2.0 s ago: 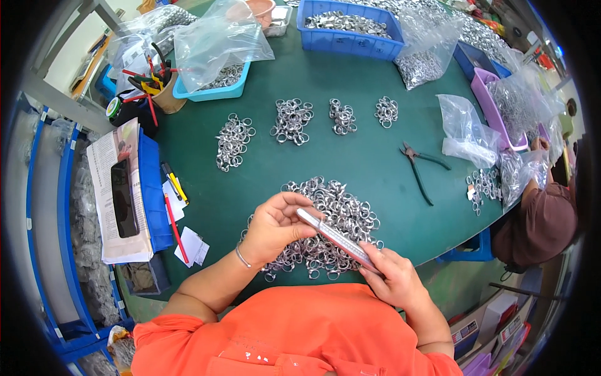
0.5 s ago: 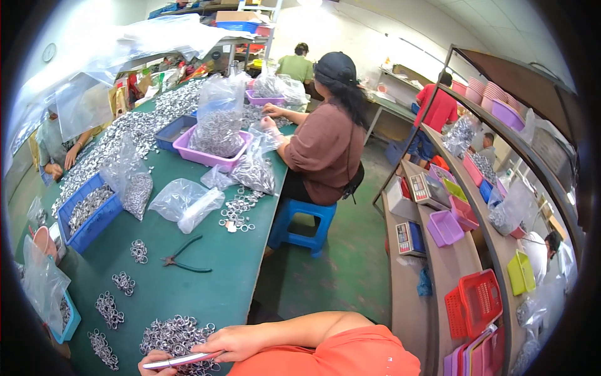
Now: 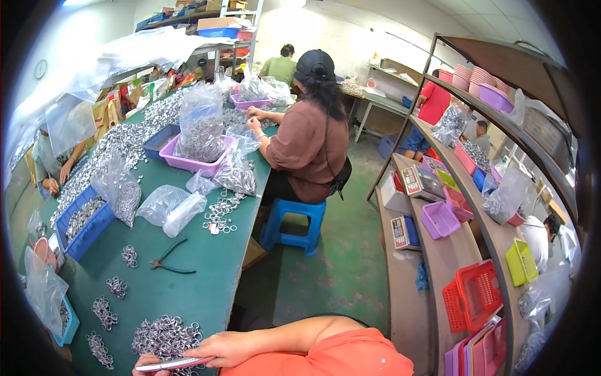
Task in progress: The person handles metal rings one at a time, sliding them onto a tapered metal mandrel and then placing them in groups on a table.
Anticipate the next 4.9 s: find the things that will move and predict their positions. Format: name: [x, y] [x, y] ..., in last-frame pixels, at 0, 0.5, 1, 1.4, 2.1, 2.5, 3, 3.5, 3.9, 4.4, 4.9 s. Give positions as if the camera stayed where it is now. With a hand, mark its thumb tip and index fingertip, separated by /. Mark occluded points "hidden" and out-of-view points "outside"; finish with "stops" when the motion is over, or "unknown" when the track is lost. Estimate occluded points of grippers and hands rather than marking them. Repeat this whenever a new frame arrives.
tapered metal ring mandrel: [178, 364] [183, 358] [184, 357] [180, 358] [178, 357] [183, 360] [190, 338] [190, 337] [190, 339] [187, 340] [185, 339]
silver metal ring: hidden hidden hidden [165, 361] [158, 361] [170, 364] [101, 359] hidden hidden hidden hidden
left hand: [166, 371]/[156, 358] [139, 357]/[131, 347] [182, 367]/[167, 353] [174, 366]/[162, 356] [160, 366]/[150, 356] [177, 371]/[167, 361] [97, 359]/[97, 358] [147, 359]/[144, 362] [152, 364]/[149, 365] [136, 352]/[141, 351] [140, 355]/[138, 349]
right hand: [213, 365]/[182, 351] [220, 363]/[192, 347] [216, 354]/[190, 343] [208, 353]/[183, 344] [204, 351]/[178, 343] [208, 354]/[184, 348] [215, 343]/[195, 331] [215, 342]/[195, 330] [215, 344]/[194, 332] [213, 344]/[191, 332] [210, 344]/[189, 331]

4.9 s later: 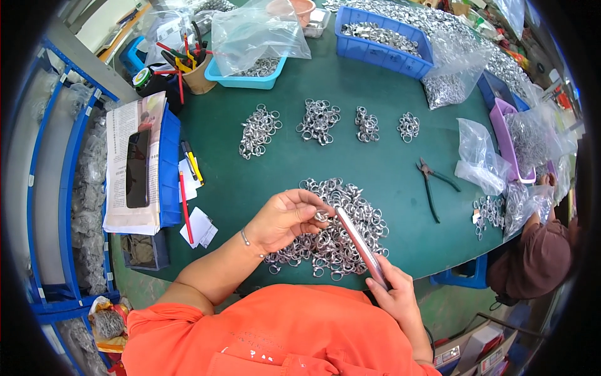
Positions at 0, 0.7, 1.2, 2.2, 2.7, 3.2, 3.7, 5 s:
tapered metal ring mandrel: [362, 247] [366, 245] [369, 243] [369, 243] [367, 241] [356, 246] [354, 246] [332, 245]
silver metal ring: [321, 215] [315, 220] [318, 218] [323, 214] [323, 213] [318, 204] [314, 205] [329, 241]
left hand: [311, 208]/[320, 202] [314, 213]/[315, 206] [309, 203]/[314, 192] [318, 221]/[318, 216] [321, 222]/[321, 209] [305, 199]/[306, 198] [304, 203]/[309, 192] [327, 257]/[331, 235]

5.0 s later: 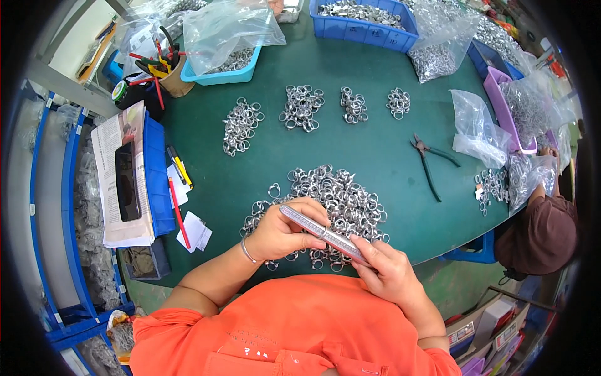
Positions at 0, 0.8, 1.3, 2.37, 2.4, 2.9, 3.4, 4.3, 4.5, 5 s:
tapered metal ring mandrel: [328, 236] [332, 231] [348, 224] [375, 226] [376, 226] [381, 225] [382, 222] [369, 219] [371, 220] [374, 221]
silver metal ring: [323, 233] [326, 228] [299, 163] hidden hidden hidden hidden hidden hidden hidden
left hand: [323, 250]/[325, 227] [322, 243]/[329, 221] [300, 168]/[306, 160] [309, 174]/[309, 168] [310, 173]/[311, 166] [324, 171]/[325, 170] [318, 175]/[324, 171] [318, 217]/[322, 196] [312, 204]/[308, 196] [310, 203]/[311, 194]
right hand: [358, 262]/[355, 236] [359, 261]/[357, 231] [366, 259]/[369, 229] [383, 260]/[390, 233] [383, 260]/[391, 232] [385, 260]/[393, 234] [386, 258]/[394, 232] [374, 251]/[379, 222] stops

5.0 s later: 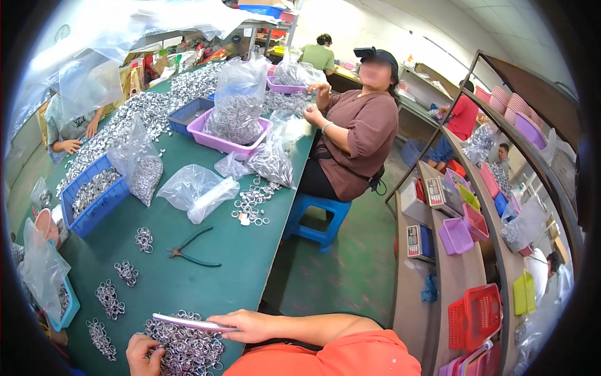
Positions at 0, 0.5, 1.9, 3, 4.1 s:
tapered metal ring mandrel: [197, 324] [214, 315] [208, 321] [196, 331] [204, 272]
left hand: [161, 351]/[156, 346] [159, 342]/[158, 340] [163, 344]/[159, 338] [151, 344]/[148, 340] [159, 345]/[159, 343]
right hand: [226, 337]/[206, 321] [242, 329]/[226, 313] [235, 334]/[218, 319] [225, 341]/[207, 326] [206, 298]/[217, 297]

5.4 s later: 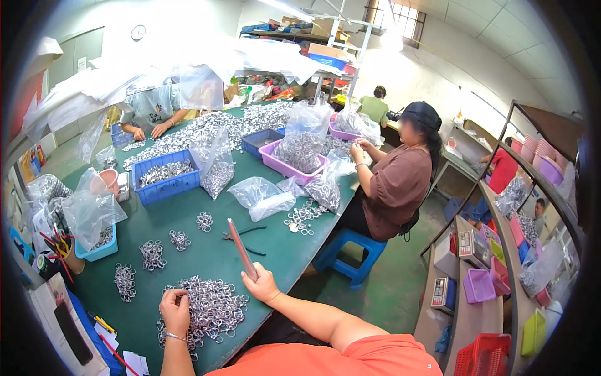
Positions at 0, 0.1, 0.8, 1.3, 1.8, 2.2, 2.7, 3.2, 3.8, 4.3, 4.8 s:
tapered metal ring mandrel: [242, 252] [242, 250] [250, 237] [249, 235] [241, 243] [245, 244] [247, 248] [240, 247] [214, 300] [202, 305] [200, 309]
silver metal ring: hidden hidden hidden hidden hidden hidden hidden hidden [167, 291] [178, 300] [189, 305]
left hand: [184, 296]/[185, 294] [185, 296]/[186, 294] [194, 294]/[194, 291] [195, 293]/[195, 289] [195, 296]/[195, 292] [190, 302]/[189, 298] [191, 308]/[189, 304] [182, 310]/[181, 303] [164, 298]/[165, 289] [175, 303]/[174, 295] [194, 312]/[190, 301]
right hand: [242, 273]/[251, 273] [243, 271]/[250, 270] [252, 264]/[258, 263] [252, 263]/[260, 260] [250, 270]/[259, 268] [246, 273]/[253, 273] [246, 277]/[253, 277] [243, 278]/[250, 277] [239, 313]/[228, 294] [235, 314]/[218, 294] [233, 317]/[215, 298]

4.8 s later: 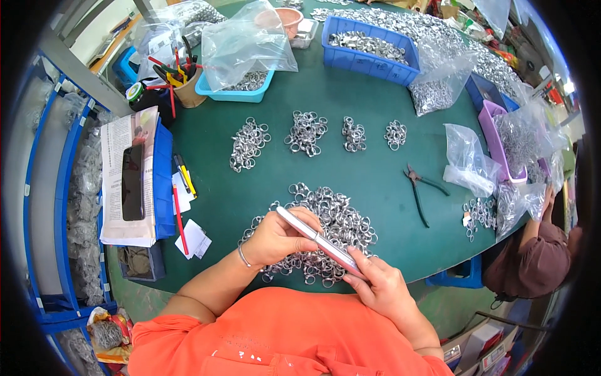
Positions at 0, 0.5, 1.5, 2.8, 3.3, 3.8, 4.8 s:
tapered metal ring mandrel: [323, 243] [331, 239] [314, 249] [413, 210] [417, 210] [415, 208] [398, 206]
silver metal ring: [316, 237] [290, 202] [310, 246] [289, 138] hidden hidden hidden
left hand: [316, 251]/[321, 234] [285, 202]/[291, 195] [313, 262]/[314, 242] [284, 144]/[285, 140] [306, 160]/[307, 155] [297, 207]/[298, 198] [297, 218]/[302, 216]
right hand: [349, 278]/[352, 249] [351, 276]/[358, 247] [345, 278]/[346, 250] [396, 242]/[404, 226] [397, 242]/[406, 226] [397, 240]/[404, 224] [382, 239]/[391, 225]

